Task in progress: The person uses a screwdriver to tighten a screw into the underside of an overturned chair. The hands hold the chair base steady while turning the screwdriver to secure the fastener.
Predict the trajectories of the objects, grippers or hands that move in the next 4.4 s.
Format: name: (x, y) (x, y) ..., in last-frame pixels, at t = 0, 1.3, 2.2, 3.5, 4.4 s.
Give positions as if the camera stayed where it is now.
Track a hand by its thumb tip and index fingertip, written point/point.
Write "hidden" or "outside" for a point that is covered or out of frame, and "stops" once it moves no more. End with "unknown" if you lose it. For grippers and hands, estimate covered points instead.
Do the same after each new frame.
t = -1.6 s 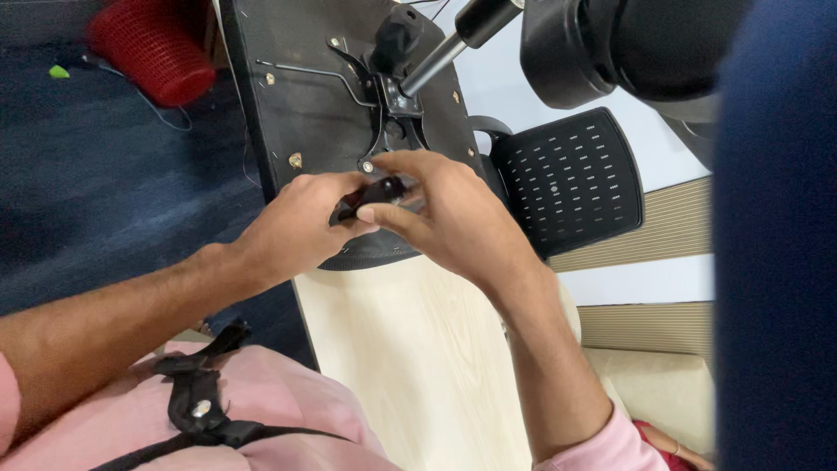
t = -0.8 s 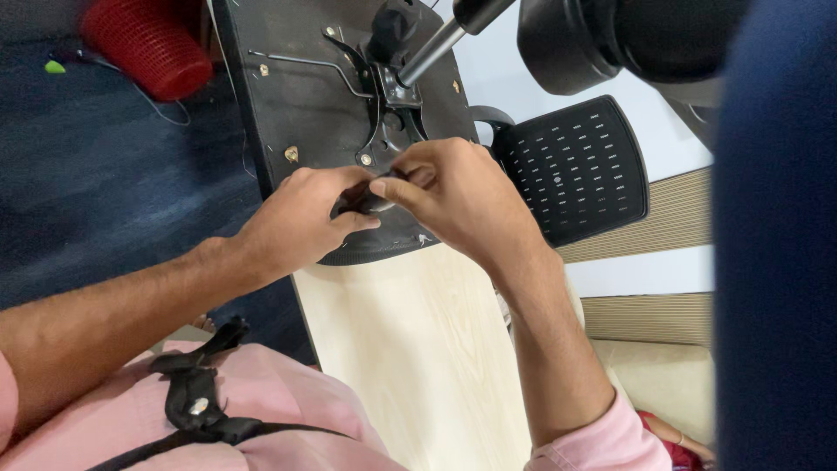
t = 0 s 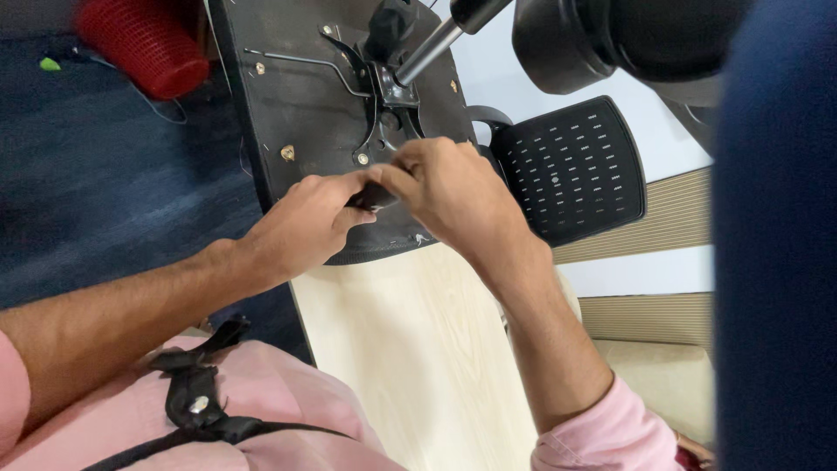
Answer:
black-handled screwdriver: (370, 196) (362, 213) (355, 215) (356, 211) (362, 207)
left hand: (366, 216)/(367, 199) (377, 228)/(371, 210) (311, 236)/(317, 233) (360, 228)/(349, 218) (352, 225)/(358, 210)
right hand: (382, 171)/(399, 178) (381, 224)/(366, 194) (383, 232)/(376, 199) (358, 218)/(377, 197) (370, 225)/(366, 184)

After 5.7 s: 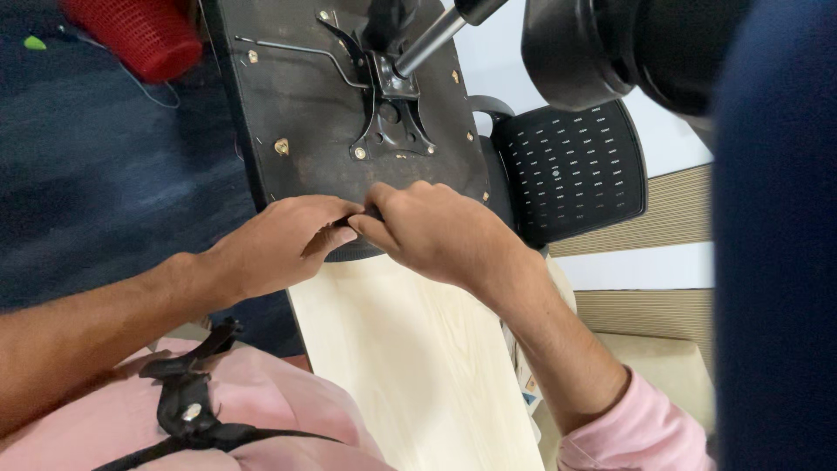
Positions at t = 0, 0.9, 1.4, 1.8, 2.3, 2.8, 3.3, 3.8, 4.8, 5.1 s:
left hand: (350, 233)/(359, 217) (359, 241)/(364, 224) (367, 236)/(365, 214) (363, 226)/(365, 215) (365, 232)/(360, 220) (367, 235)/(359, 216) (366, 235)/(362, 214) (362, 231)/(355, 215) (368, 232)/(361, 216) (363, 227)/(369, 203)
right hand: (356, 219)/(383, 219) (379, 234)/(379, 212) (375, 187)/(399, 225) (375, 219)/(390, 196) (360, 200)/(420, 219) (375, 180)/(407, 228) (374, 211)/(403, 210) (361, 194)/(407, 216) (372, 218)/(402, 216) (369, 223)/(356, 188)

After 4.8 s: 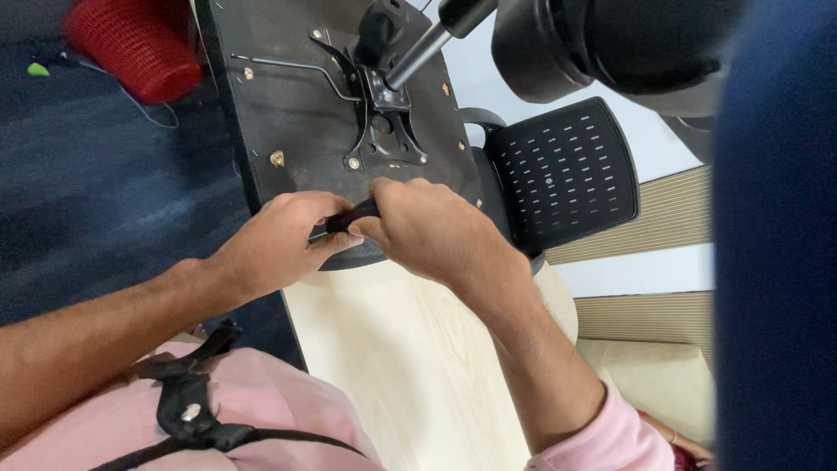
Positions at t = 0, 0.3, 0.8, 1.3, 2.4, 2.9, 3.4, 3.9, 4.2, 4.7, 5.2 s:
black-handled screwdriver: (351, 217) (350, 215) (352, 214) (352, 214) (348, 214) (362, 216) (366, 204) (364, 201) (358, 209) (366, 208) (356, 207)
left hand: (359, 238)/(352, 223) (353, 234)/(359, 210) (356, 238)/(355, 213) (352, 235)/(358, 208) (362, 233)/(359, 210) (365, 237)/(365, 213) (366, 238)/(375, 202) (359, 226)/(357, 211) (365, 230)/(356, 203) (364, 230)/(352, 202) (358, 232)/(350, 213)
right hand: (362, 224)/(392, 222) (358, 229)/(345, 196) (362, 203)/(382, 202) (381, 214)/(345, 195) (370, 199)/(368, 166) (388, 207)/(399, 199) (395, 211)/(379, 184) (395, 208)/(373, 177) (379, 195)/(424, 219) (405, 218)/(378, 193) (379, 212)/(372, 189)

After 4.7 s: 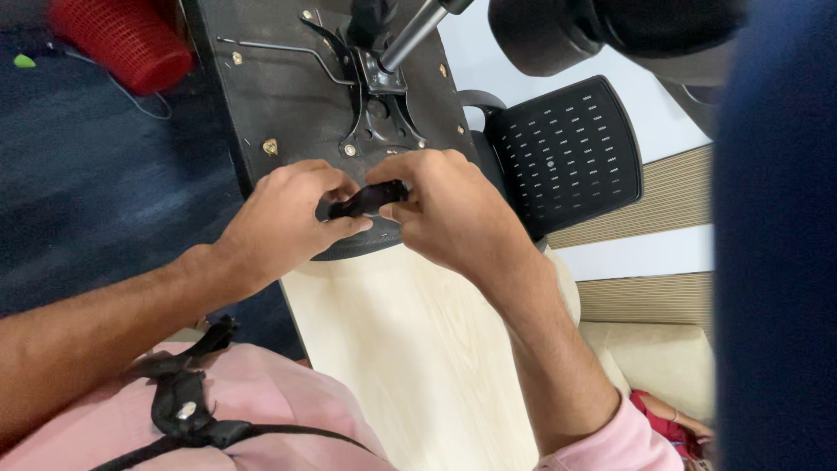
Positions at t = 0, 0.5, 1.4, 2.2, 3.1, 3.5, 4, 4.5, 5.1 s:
black-handled screwdriver: (365, 200) (354, 200) (347, 200) (376, 240) (359, 216) (354, 211) (347, 207) (343, 202) (353, 209)
left hand: (363, 223)/(350, 195) (357, 225)/(349, 207) (352, 218)/(363, 203) (342, 248)/(378, 219) (357, 236)/(359, 204) (347, 231)/(359, 204) (334, 221)/(345, 203) (354, 235)/(314, 206) (350, 231)/(345, 202)
right hand: (404, 210)/(376, 185) (378, 204)/(370, 181) (362, 177)/(392, 186) (397, 209)/(412, 243) (370, 216)/(381, 191) (360, 215)/(372, 191) (357, 215)/(361, 187) (334, 194)/(369, 163) (372, 213)/(336, 193)

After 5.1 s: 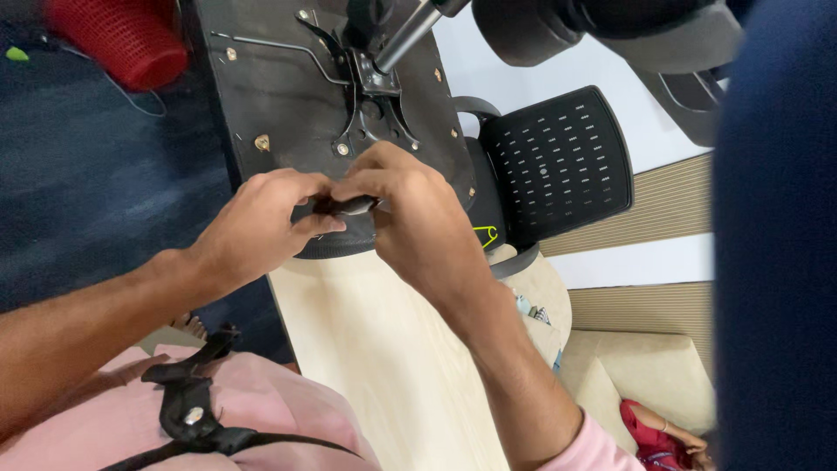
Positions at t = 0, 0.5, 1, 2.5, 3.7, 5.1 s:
right hand: (366, 207)/(329, 186) (383, 212)/(342, 186) (378, 202)/(361, 175) (363, 196)/(378, 175) (374, 192)/(392, 179) (354, 202)/(358, 162)

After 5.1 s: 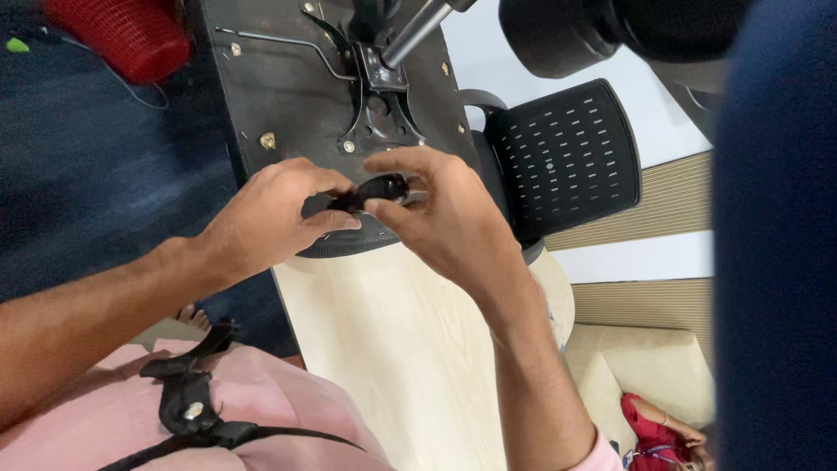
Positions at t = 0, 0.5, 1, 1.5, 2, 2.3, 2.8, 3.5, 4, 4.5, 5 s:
left hand: (356, 230)/(352, 201) (354, 230)/(334, 199) (353, 236)/(348, 202) (356, 229)/(355, 198) (356, 230)/(354, 200) (360, 228)/(355, 187) (353, 230)/(346, 193) (352, 231)/(349, 201) (352, 231)/(349, 197) (355, 224)/(353, 193) (350, 229)/(344, 195)
right hand: (361, 198)/(365, 157) (365, 192)/(380, 171) (376, 202)/(390, 183) (373, 208)/(376, 178) (365, 209)/(367, 163) (367, 205)/(347, 180) (371, 206)/(379, 176) (359, 205)/(360, 159) (376, 192)/(384, 179) (369, 205)/(358, 171) (376, 196)/(394, 177)

